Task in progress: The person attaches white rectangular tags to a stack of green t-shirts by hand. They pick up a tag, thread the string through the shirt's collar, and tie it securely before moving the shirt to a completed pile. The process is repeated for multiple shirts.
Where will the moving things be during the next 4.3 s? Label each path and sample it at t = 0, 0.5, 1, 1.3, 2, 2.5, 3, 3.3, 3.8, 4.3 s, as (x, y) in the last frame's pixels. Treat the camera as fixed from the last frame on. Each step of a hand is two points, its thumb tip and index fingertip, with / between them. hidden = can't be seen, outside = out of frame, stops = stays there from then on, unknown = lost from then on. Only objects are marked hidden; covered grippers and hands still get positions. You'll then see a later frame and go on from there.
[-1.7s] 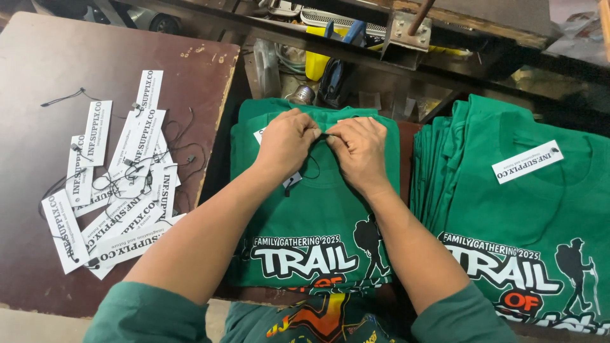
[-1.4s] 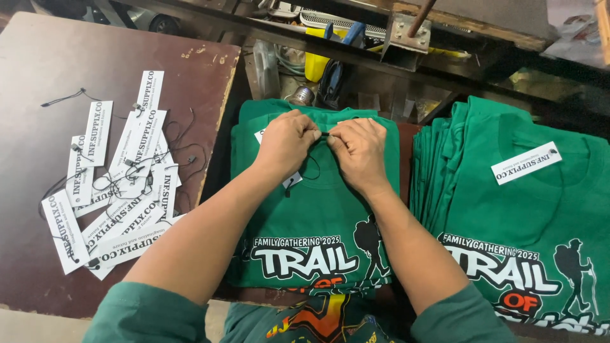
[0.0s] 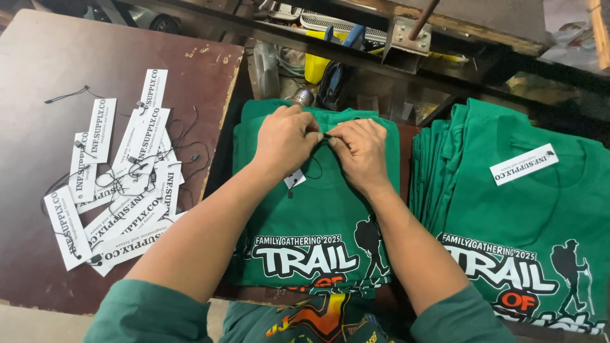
green printed t-shirt: (315, 205) (315, 205) (315, 205) (315, 205) (315, 205) (315, 205) (315, 205) (315, 205) (327, 215) (327, 204)
white tag with black string: (284, 161) (283, 159) (283, 158) (284, 157) (326, 160) (326, 160) (326, 160) (326, 160) (326, 160) (326, 165)
left hand: (318, 136)/(311, 133) (324, 140)/(318, 134) (325, 139)/(318, 137) (328, 134)/(320, 132) (309, 122)/(303, 116) (305, 115)/(303, 107) (383, 302)/(386, 258) (369, 288)/(385, 257) (375, 247)/(374, 236) (369, 277)/(377, 268)
right hand: (328, 137)/(329, 138) (328, 137)/(329, 139) (327, 137)/(330, 139) (328, 136)/(334, 140) (452, 151)/(456, 155) (435, 162)/(438, 166) (430, 164)/(430, 175) (431, 176)/(434, 174) (431, 244)/(426, 209) (393, 178)/(402, 144)

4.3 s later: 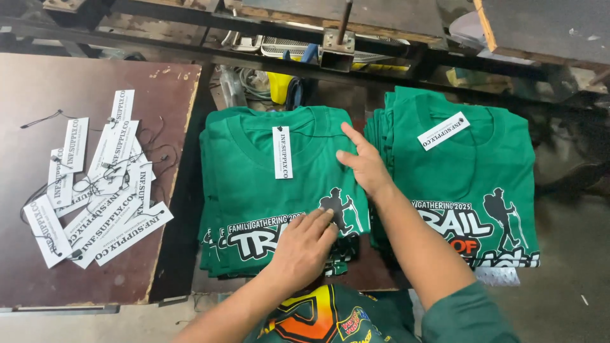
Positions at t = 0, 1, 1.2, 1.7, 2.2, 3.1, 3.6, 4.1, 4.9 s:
green printed t-shirt: (288, 186) (289, 184) (302, 172) (481, 179) (354, 137) stops
white tag with black string: (282, 152) (282, 151) (287, 143) (468, 144) (465, 148) stops
left hand: (327, 236)/(333, 228) (256, 251)/(285, 223) (265, 249)/(294, 215) (464, 232)/(474, 218) (468, 189)/(464, 146) (396, 131)/(388, 89) (165, 160)/(136, 148) (104, 154)/(99, 150) (127, 152)/(117, 148)
right hand: (339, 153)/(343, 126) (337, 152)/(345, 121) (347, 136)/(352, 99) (518, 163)/(532, 133) (530, 155)/(549, 131) (504, 120)/(510, 99) (247, 141)/(236, 116) (136, 142)/(120, 121) (143, 133)/(126, 121)

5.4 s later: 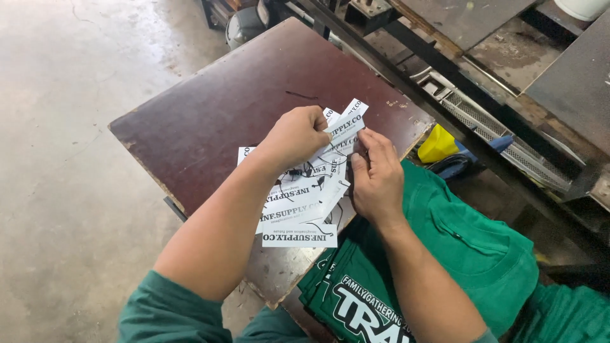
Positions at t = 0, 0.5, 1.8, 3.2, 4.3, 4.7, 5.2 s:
white tag with black string: (338, 130) (347, 130) (320, 91) (405, 237) (403, 272) (395, 269) (402, 273)
left hand: (324, 142)/(324, 137) (337, 137)/(341, 137) (313, 108)/(317, 89) (418, 247)/(407, 233) (409, 284)/(433, 277) (485, 284)/(490, 280) (480, 263)/(480, 262)
right hand: (354, 152)/(358, 132) (351, 155)/(351, 159) (394, 148)/(392, 140) (539, 305)/(539, 294) (539, 302)/(536, 291) (503, 287)/(504, 283) (495, 258)/(505, 252)

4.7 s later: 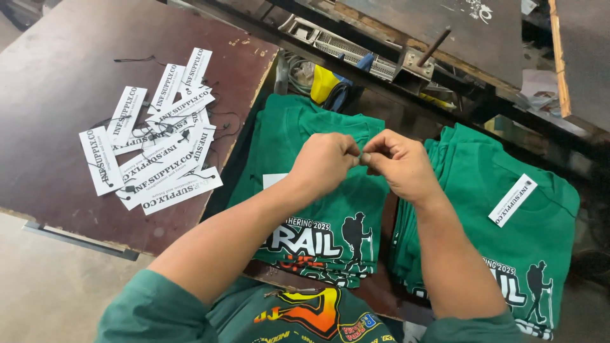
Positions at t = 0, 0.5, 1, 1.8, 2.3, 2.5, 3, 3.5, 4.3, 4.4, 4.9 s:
left hand: (354, 161)/(357, 157) (344, 145)/(345, 145) (319, 121)/(323, 121) (318, 121)/(320, 122) (322, 123)/(323, 124) stops
right hand: (364, 155)/(363, 152) (355, 138)/(360, 130) (335, 139)/(336, 130) (334, 138)/(338, 138) (336, 133)/(337, 133) stops

